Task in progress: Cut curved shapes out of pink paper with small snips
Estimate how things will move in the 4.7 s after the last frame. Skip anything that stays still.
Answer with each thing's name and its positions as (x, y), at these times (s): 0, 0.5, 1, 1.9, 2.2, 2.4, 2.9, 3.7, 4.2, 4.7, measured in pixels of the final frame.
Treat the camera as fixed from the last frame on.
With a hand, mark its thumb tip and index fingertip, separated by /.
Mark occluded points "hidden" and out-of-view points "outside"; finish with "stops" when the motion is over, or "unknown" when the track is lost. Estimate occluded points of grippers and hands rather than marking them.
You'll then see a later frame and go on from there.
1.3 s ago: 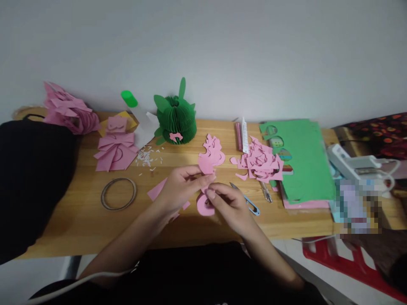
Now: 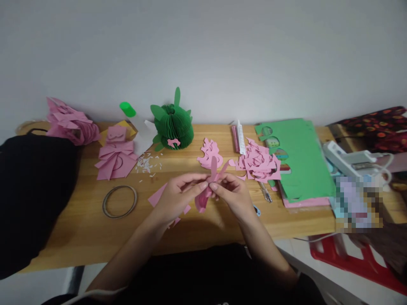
wavy layered pink paper cutout: (208, 186) (206, 176) (207, 173) (211, 185) (215, 190) (212, 193) (208, 194) (206, 186) (206, 190) (206, 190)
small blue-handled snips: (256, 209) (256, 209) (256, 209) (256, 209) (256, 209) (256, 209) (256, 209) (256, 209) (239, 204) (243, 211)
pink paper sheet with oval notches: (163, 201) (163, 201) (163, 201) (163, 201) (163, 201) (163, 201) (163, 201) (166, 205) (156, 238) (165, 290)
left hand: (208, 184)/(210, 177) (201, 171)/(199, 169) (201, 165)/(195, 164) (210, 184)/(206, 180) (208, 182)/(206, 185) (209, 187)/(206, 186) (210, 195)/(210, 195) (159, 206)/(161, 203) (155, 237)/(154, 227) (156, 257)/(162, 257)
right hand: (209, 184)/(212, 184) (207, 169)/(212, 174) (209, 164)/(214, 171) (213, 178)/(209, 181) (213, 185)/(209, 183) (210, 187)/(212, 190) (213, 179)/(211, 186) (207, 176)/(207, 178) (249, 208)/(241, 193) (242, 201)/(239, 201)

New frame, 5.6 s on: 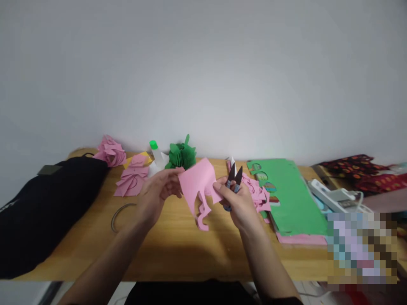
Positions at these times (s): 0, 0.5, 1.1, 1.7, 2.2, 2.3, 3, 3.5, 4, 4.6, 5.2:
small blue-handled snips: (232, 186) (233, 158) (236, 160) (234, 170) (245, 157) (232, 157) (206, 170) (206, 172) (205, 172) stops
pink paper sheet with oval notches: (199, 183) (195, 147) (196, 153) (197, 172) (196, 152) (192, 146) (183, 144) stops
left hand: (173, 171)/(181, 171) (191, 155)/(188, 153) (190, 162)/(190, 163) (193, 168)/(195, 166) (194, 166)/(193, 165) (192, 164)/(193, 161) (192, 165)/(191, 165) (191, 163)/(190, 169) (190, 162)/(190, 167) (192, 164)/(192, 166) (190, 162)/(191, 163)
right hand: (214, 183)/(216, 187) (227, 156)/(221, 169) (223, 170)/(224, 175) (226, 184)/(229, 188) (246, 156)/(236, 158) (233, 164)/(228, 166) (217, 172)/(210, 190) (218, 172)/(213, 193) (218, 172)/(212, 193) stops

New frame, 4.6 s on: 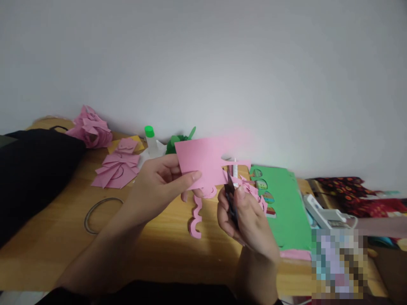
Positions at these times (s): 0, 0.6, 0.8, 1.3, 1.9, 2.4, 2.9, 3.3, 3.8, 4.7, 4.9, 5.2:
pink paper sheet with oval notches: (206, 161) (207, 160) (207, 159) (208, 162) (209, 165) (210, 165) (210, 165) (210, 164) (210, 163) (218, 162) (216, 162) (208, 159)
left hand: (203, 175)/(205, 178) (201, 173)/(203, 175) (199, 171)/(201, 175) (199, 172)/(200, 177) (204, 177)/(203, 179) (203, 177)/(203, 181) (203, 179)/(202, 181) (202, 177)/(204, 180) (202, 177)/(201, 185) (210, 187)/(204, 199) (203, 177)/(198, 191) (194, 174)/(189, 186)
right hand: (234, 186)/(222, 210) (232, 189)/(222, 213) (230, 190)/(221, 214) (229, 192)/(221, 216) (230, 189)/(219, 214) (231, 188)/(220, 215) (232, 188)/(220, 216) (232, 188)/(220, 214) (231, 189)/(223, 217) stops

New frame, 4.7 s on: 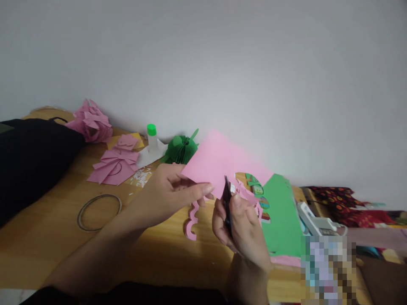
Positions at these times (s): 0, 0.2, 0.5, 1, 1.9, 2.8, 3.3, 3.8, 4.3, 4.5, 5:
small blue-handled snips: (227, 204) (227, 205) (227, 206) (250, 221) (246, 211) (238, 205) (237, 204) (239, 208) stops
pink paper sheet with oval notches: (221, 164) (219, 165) (211, 161) (204, 153) (227, 154) (243, 171) (242, 169) (250, 177) (251, 176) (251, 176) (254, 181)
left hand: (212, 188)/(205, 200) (206, 178)/(200, 191) (197, 175)/(191, 187) (189, 164)/(184, 173) (216, 169)/(211, 177) (223, 186)/(212, 198) (222, 185)/(210, 199) (219, 184)/(213, 197) (223, 184)/(215, 198) (223, 187)/(215, 199) (220, 180)/(218, 188)
right hand: (233, 195)/(220, 220) (231, 195)/(219, 220) (233, 196)/(220, 220) (257, 218)/(235, 231) (256, 198)/(224, 214) (246, 188)/(219, 212) (246, 187)/(221, 215) (246, 193)/(224, 223) (246, 194)/(224, 220) stops

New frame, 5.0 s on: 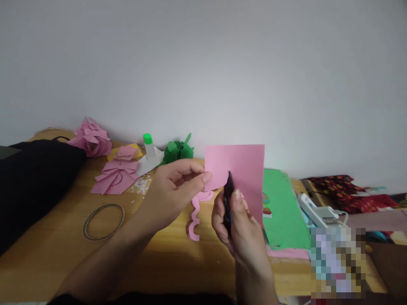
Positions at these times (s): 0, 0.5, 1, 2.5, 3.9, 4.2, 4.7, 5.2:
small blue-handled snips: (229, 201) (241, 215) (236, 215) (233, 210) (235, 215) (236, 217) (233, 216) (235, 221)
pink paper sheet with oval notches: (238, 171) (214, 160) (229, 177) (235, 184) (239, 192) (235, 196) (230, 187) (220, 187)
left hand: (209, 174)/(207, 182) (208, 168)/(198, 170) (209, 183)/(203, 187) (218, 199)/(213, 207) (225, 194)/(218, 204) (223, 200)/(219, 215) (219, 189)/(217, 198) (216, 190)/(212, 198)
right hand: (233, 187)/(218, 214) (238, 204)/(221, 208) (234, 200)/(219, 213) (234, 200)/(219, 216) (237, 205)/(222, 217) stops

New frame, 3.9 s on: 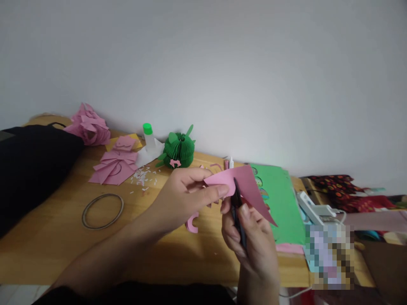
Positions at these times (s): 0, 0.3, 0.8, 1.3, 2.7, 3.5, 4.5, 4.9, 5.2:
small blue-handled snips: (238, 212) (239, 214) (236, 213) (237, 217) (236, 214) (233, 214) (205, 214) (176, 225) (169, 217)
pink paper sheet with oval notches: (243, 188) (239, 192) (234, 183) (224, 182) (218, 188) (217, 192) (188, 192) (169, 204) (147, 203)
small rounded pink paper piece: hidden hidden hidden hidden (218, 196) (215, 200) (192, 202) (164, 209) (149, 205)
left hand: (229, 190)/(221, 199) (227, 196)/(222, 211) (222, 184)/(219, 193) (218, 185)/(214, 193) (221, 197)/(215, 212) (219, 201)/(216, 216) (200, 201)/(193, 214) (170, 208)/(164, 218) (153, 206)/(152, 208)
right hand: (241, 202)/(224, 213) (241, 206)/(224, 213) (242, 206)/(222, 215) (239, 203)/(221, 217) (239, 210)/(222, 221) (234, 215)/(220, 226) (202, 205)/(198, 226) (170, 209)/(162, 226) (167, 204)/(160, 220)

